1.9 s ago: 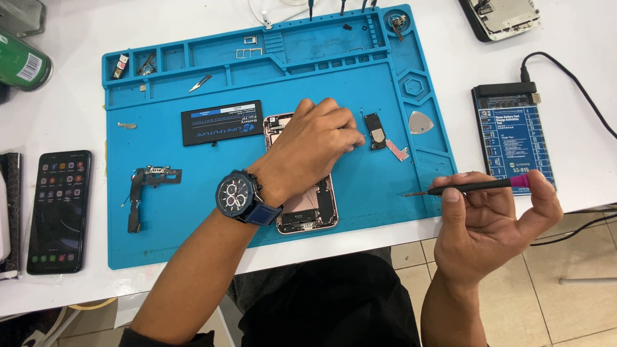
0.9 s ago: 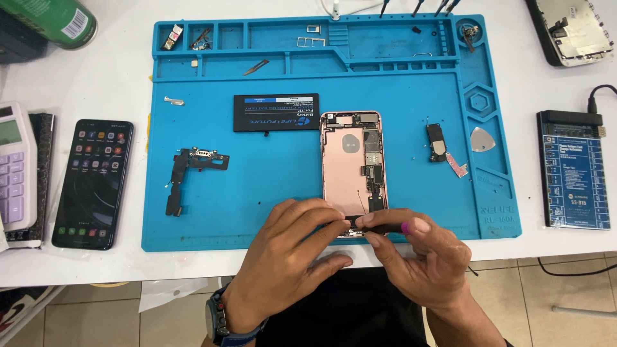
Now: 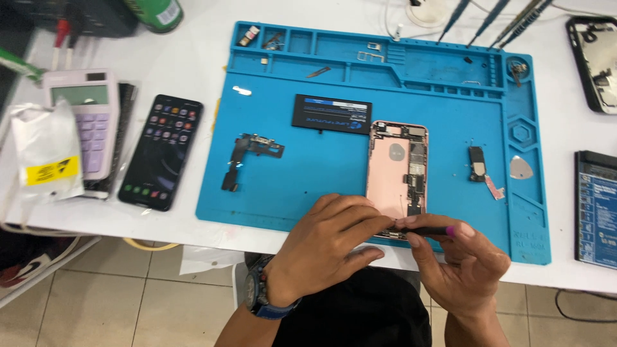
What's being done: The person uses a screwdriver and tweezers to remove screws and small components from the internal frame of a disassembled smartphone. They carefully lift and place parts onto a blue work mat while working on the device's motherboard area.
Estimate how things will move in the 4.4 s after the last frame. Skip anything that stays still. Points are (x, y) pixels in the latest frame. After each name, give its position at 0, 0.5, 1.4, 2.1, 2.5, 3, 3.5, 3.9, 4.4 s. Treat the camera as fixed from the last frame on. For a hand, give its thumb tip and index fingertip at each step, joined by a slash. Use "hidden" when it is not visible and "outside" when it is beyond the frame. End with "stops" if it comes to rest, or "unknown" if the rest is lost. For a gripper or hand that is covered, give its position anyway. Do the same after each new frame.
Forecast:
black precision screwdriver with magenta cap: (427, 230) (417, 232) (418, 226) (410, 223) (419, 220) (400, 229) (406, 229) (415, 223) (428, 223)
left hand: (384, 253)/(394, 221) (375, 251)/(389, 225) (378, 246)/(387, 218) (380, 245)/(384, 202) (379, 243)/(384, 197) (381, 245)/(385, 198) (381, 243)/(387, 198) (381, 243)/(386, 198) (388, 245)/(388, 220)
right hand: (413, 242)/(461, 232) (406, 237)/(445, 230) (403, 239)/(439, 221) (384, 229)/(423, 217) (388, 234)/(437, 216) (395, 236)/(412, 219) (388, 234)/(426, 218) (397, 232)/(436, 212) (415, 236)/(457, 209)

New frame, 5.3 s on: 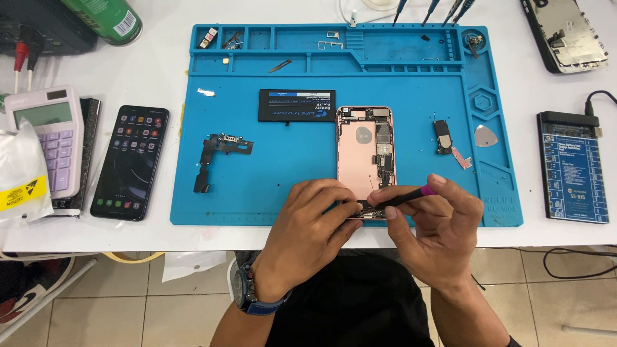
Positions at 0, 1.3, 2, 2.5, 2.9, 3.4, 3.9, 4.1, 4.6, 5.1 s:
black precision screwdriver with magenta cap: (400, 200) (513, 186) (500, 187) (413, 209) (407, 206) (396, 213) (381, 211) (397, 205) (391, 212) (392, 206)
left hand: (362, 222)/(358, 207) (408, 139)/(401, 152) (415, 137)/(422, 128) (365, 232)/(358, 204) (363, 230)/(357, 201) (362, 231)/(352, 194) stops
right hand: (387, 213)/(429, 184) (497, 187)/(572, 177) (486, 187)/(560, 178) (398, 219)/(447, 200) (396, 219)/(440, 198) (385, 225)/(415, 208) (377, 222)/(389, 203) (380, 217)/(415, 196) (386, 223)/(403, 203) (406, 201)/(415, 194)

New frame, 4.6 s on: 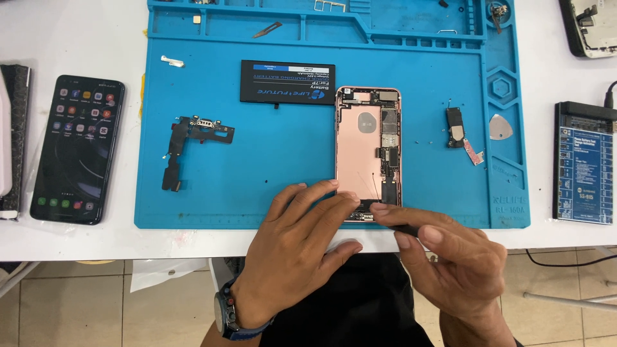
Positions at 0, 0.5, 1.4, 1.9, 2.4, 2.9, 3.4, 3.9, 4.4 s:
black precision screwdriver with magenta cap: (404, 229) (404, 219) (406, 222) (423, 219) (471, 238) (563, 217) (552, 214) (459, 230) (405, 222)
left hand: (361, 243)/(354, 200) (362, 243)/(355, 203) (365, 244)/(358, 203) (373, 245)/(362, 209) (399, 228)/(390, 228) (422, 154)/(420, 165) (426, 148)/(449, 146) (364, 221)/(367, 204) (350, 223)/(352, 204)
right hand: (395, 236)/(425, 225) (418, 211)/(436, 211) (376, 230)/(434, 214) (415, 231)/(459, 207) (461, 243)/(531, 241) (563, 215)/outside (546, 214)/outside (443, 235)/(513, 246) (391, 227)/(446, 238)

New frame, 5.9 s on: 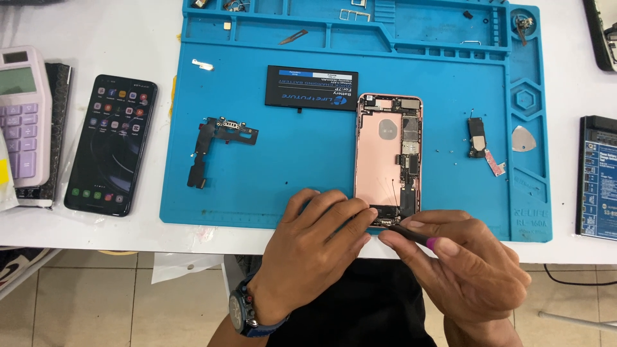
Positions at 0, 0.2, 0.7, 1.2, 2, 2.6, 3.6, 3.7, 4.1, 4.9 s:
black precision screwdriver with magenta cap: (410, 234) (406, 228) (417, 220) (402, 233) (407, 227) (412, 225) (579, 218) (581, 216) (585, 220) (434, 226)
left hand: (368, 232)/(372, 211) (366, 231)/(371, 211) (365, 231)/(371, 212) (368, 233)/(370, 213) (367, 233)/(370, 213) (369, 236)/(371, 212) (425, 158)/(441, 170) (425, 153)/(439, 168) (431, 158)/(440, 163) (361, 245)/(361, 208)
right hand: (385, 239)/(438, 233) (393, 235)/(438, 217) (399, 235)/(455, 226) (398, 242)/(429, 231) (394, 237)/(438, 226) (391, 231)/(457, 228) (551, 206)/outside (552, 206)/outside (554, 210)/outside (408, 234)/(481, 232)

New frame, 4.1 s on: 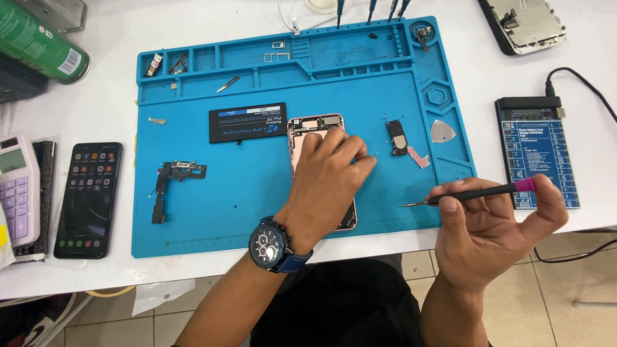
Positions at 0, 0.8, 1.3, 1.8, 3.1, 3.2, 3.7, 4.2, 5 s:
black precision screwdriver with magenta cap: (469, 195) (329, 221) (316, 224) (303, 236) (308, 230) (301, 224) (306, 230) (297, 233) (313, 221)
left hand: (355, 164)/(362, 167) (296, 250)/(292, 217) (305, 266)/(289, 217) (311, 267)/(288, 222) (310, 270)/(293, 220) (311, 271)/(296, 218) (311, 271)/(293, 218) (312, 270)/(292, 215) (309, 272)/(287, 217)
right hand: (449, 191)/(530, 183) (320, 233)/(350, 219) (313, 236)/(332, 224) (303, 242)/(310, 237) (306, 234)/(317, 226) (306, 234)/(308, 215) (302, 242)/(312, 226) (300, 236)/(296, 221) (314, 230)/(325, 198)

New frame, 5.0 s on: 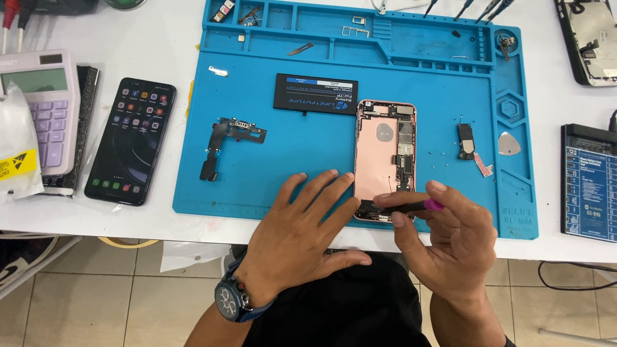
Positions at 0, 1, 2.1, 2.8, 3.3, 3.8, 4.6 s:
black precision screwdriver with magenta cap: (405, 207) (555, 209) (547, 209) (534, 219) (402, 221) (387, 225) (374, 220)
opened rose-gold smartphone chassis: (386, 162) (386, 162) (364, 173) (377, 166) (370, 162) stops
left hand: (372, 259)/(356, 199) (433, 162)/(430, 155) (414, 161)/(411, 164) (392, 225)/(388, 165) (369, 230)/(349, 187) (366, 228)/(348, 188) (359, 228)/(349, 186)
right hand: (396, 217)/(433, 186) (554, 205)/outside (544, 204)/(616, 201) (522, 215)/(596, 223) (390, 230)/(445, 224) (376, 232)/(417, 223) (358, 230)/(390, 216)

